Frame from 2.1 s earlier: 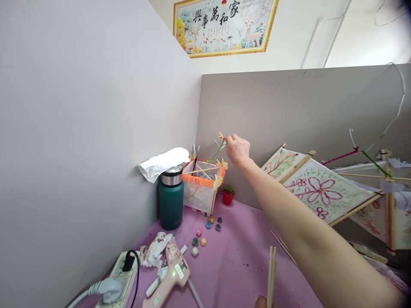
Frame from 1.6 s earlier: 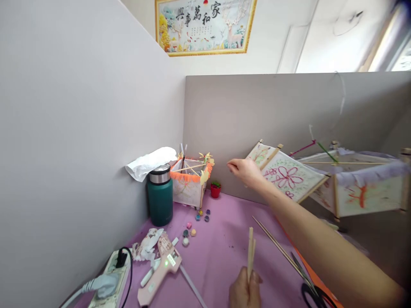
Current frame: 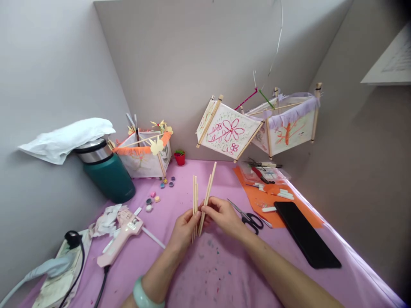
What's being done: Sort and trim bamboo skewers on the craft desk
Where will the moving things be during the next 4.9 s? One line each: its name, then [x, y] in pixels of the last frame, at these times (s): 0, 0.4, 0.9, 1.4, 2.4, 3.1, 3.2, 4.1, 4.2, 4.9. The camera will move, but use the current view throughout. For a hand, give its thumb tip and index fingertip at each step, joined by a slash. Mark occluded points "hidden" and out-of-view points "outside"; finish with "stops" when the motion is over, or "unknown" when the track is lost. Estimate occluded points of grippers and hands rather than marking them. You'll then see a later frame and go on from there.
bundle of bamboo skewers: [195, 210] [197, 214] [202, 208] [199, 208] [185, 201] [203, 214] [202, 214] [211, 215] [211, 216] [206, 210]
long pointed bamboo skewer: [207, 198] [205, 211] [211, 194] [202, 196] [185, 193] [208, 205] [208, 208] [216, 207] stops
left hand: [203, 211]/[206, 209] [206, 214]/[210, 222] [207, 215]/[209, 224] [207, 218]/[211, 215] [193, 207]/[196, 202] [208, 218]/[213, 224] [208, 219]/[214, 223] [210, 220]/[218, 228] [214, 228]/[217, 232] [213, 225]/[214, 228]
right hand: [202, 208]/[200, 210] [202, 210]/[202, 216] [203, 209]/[203, 214] [202, 213]/[199, 215] [197, 229]/[202, 239] [203, 208]/[205, 215] [204, 209]/[206, 217] [207, 205]/[211, 212] [207, 205]/[212, 212] [209, 200]/[207, 209]

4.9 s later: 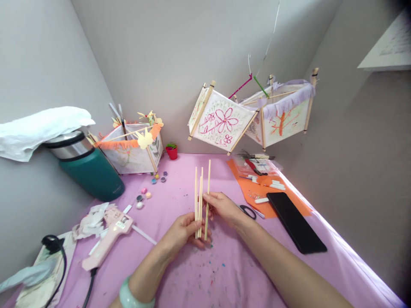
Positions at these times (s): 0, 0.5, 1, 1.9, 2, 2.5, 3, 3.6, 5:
bundle of bamboo skewers: [198, 204] [197, 198] [199, 197] [188, 210] [188, 212] [188, 216] [190, 216] [179, 208] [164, 208]
long pointed bamboo skewer: [208, 199] [212, 214] [208, 206] stops
left hand: [206, 219]/[207, 222] [203, 216]/[203, 220] [197, 216]/[199, 203] [192, 207]/[195, 203] [192, 207]/[195, 204] [187, 203]/[195, 202] [189, 205]/[195, 203] [179, 199]/[181, 199] [162, 195]/[165, 198]
right hand: [202, 194]/[200, 203] [202, 199]/[200, 203] [195, 209]/[193, 211] [189, 230]/[186, 231] [189, 230]/[187, 232] [190, 231]/[193, 238] [190, 231]/[189, 238] [191, 218]/[191, 237] [206, 278]/[204, 285]

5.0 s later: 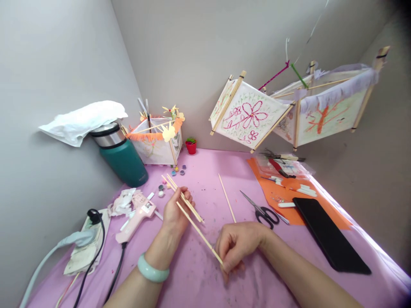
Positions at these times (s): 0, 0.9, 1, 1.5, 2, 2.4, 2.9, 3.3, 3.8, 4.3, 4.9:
bundle of bamboo skewers: [184, 199] [188, 204] [187, 204] [186, 205] [184, 204] [187, 207] [189, 210] [190, 212] [190, 212] [188, 210] [183, 203]
single bamboo skewer: [200, 233] [195, 194] [195, 195] [194, 195] [191, 195] [193, 197] [195, 199] [196, 201] [196, 202] [194, 202] [190, 194]
black-handled scissors: [261, 212] [261, 212] [261, 212] [259, 211] [225, 219] [222, 217] [222, 219] [222, 220] [222, 221] [223, 222] [228, 218]
left hand: [183, 187]/[185, 190] [198, 190]/[198, 193] [196, 190]/[197, 192] [194, 191]/[195, 190] [189, 190]/[191, 189] [190, 193]/[192, 192] [192, 195]/[195, 194] [193, 196]/[195, 194] [194, 197]/[196, 196] [192, 197]/[194, 196] [189, 190]/[190, 190]
right hand: [226, 271]/[223, 278] [208, 221]/[213, 230] [209, 217]/[209, 229] [265, 215]/[265, 212] [233, 224]/[224, 207] [232, 230]/[221, 212] [232, 229]/[221, 213] [231, 230]/[220, 214] [230, 232]/[219, 218] [234, 230]/[222, 221] [231, 230]/[225, 219]

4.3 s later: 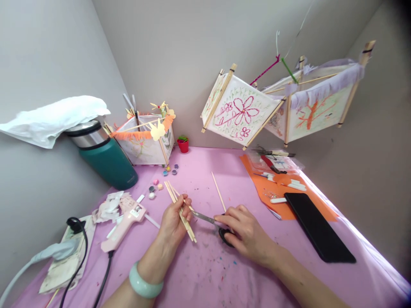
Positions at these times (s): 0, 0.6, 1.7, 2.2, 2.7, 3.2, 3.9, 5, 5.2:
bundle of bamboo skewers: [180, 211] [174, 205] [189, 211] [194, 213] [197, 214] [195, 216] [191, 213] stops
single bamboo skewer: [186, 203] [182, 195] [197, 209] [203, 210] [205, 211] [203, 211] [198, 211] stops
black-handled scissors: [216, 223] [221, 218] [222, 210] [220, 213] [217, 218] [215, 219] [220, 213] [228, 209] [220, 211]
left hand: [184, 197]/[186, 197] [180, 191]/[182, 191] [201, 202]/[203, 191] [206, 203]/[203, 192] [207, 203]/[204, 192] [206, 203]/[205, 194] stops
right hand: [227, 230]/[215, 221] [224, 230]/[219, 219] [228, 222]/[222, 209] [224, 225]/[220, 211] [222, 230]/[214, 218] [221, 230]/[213, 222] [225, 223]/[220, 210] [225, 216]/[226, 210] [223, 221]/[221, 209]

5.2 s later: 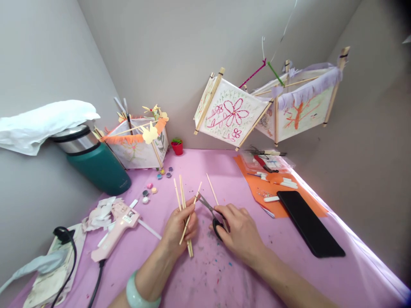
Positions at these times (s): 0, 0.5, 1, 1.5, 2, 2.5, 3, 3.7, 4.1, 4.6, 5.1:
bundle of bamboo skewers: [184, 216] [187, 216] [189, 217] [190, 216] stops
single bamboo skewer: [191, 213] [194, 215] [196, 218] [200, 215] [203, 212] [204, 213] [203, 215] [205, 214] [204, 216] stops
left hand: [197, 204]/[201, 197] [199, 206]/[204, 200] [202, 208]/[205, 202] [205, 208]/[203, 207] [206, 208]/[203, 211] [206, 208]/[206, 202] [205, 209]/[208, 204] [208, 209]/[208, 204] [207, 210]/[210, 206] [207, 211]/[209, 223] [209, 211]/[213, 220]
right hand: [218, 222]/[215, 211] [220, 223]/[217, 209] [218, 222]/[220, 208] [212, 231]/[213, 218] [210, 231]/[211, 221] [214, 231]/[212, 221] [213, 231]/[212, 222] [221, 231]/[213, 221] [222, 233]/[214, 224] [226, 225]/[219, 220] [221, 230]/[215, 222]

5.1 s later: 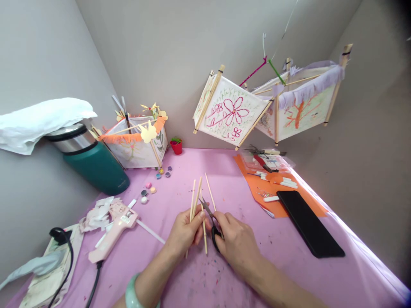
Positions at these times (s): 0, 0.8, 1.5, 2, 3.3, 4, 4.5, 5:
bundle of bamboo skewers: [192, 216] [189, 216] [186, 217] [187, 218] [188, 219] [183, 218] [192, 220] [201, 223]
single bamboo skewer: [204, 218] [200, 219] [197, 222] [197, 222] [197, 222] [192, 216] [203, 223] [210, 231]
black-handled scissors: [213, 218] [213, 219] [218, 219] [217, 219] [217, 221] [226, 213] [237, 207] [241, 205]
left hand: [207, 211]/[212, 221] [206, 211]/[208, 222] [201, 212]/[208, 210] [200, 210]/[208, 213] [201, 210]/[208, 211] [196, 206]/[202, 205] [208, 213]/[213, 213] [219, 224]/[223, 228]
right hand: [220, 230]/[214, 222] [221, 230]/[215, 222] [222, 226]/[217, 222] [221, 228]/[215, 218] [220, 228]/[218, 226] [224, 222]/[225, 214] [240, 207]/[239, 208] [219, 213]/[217, 216]

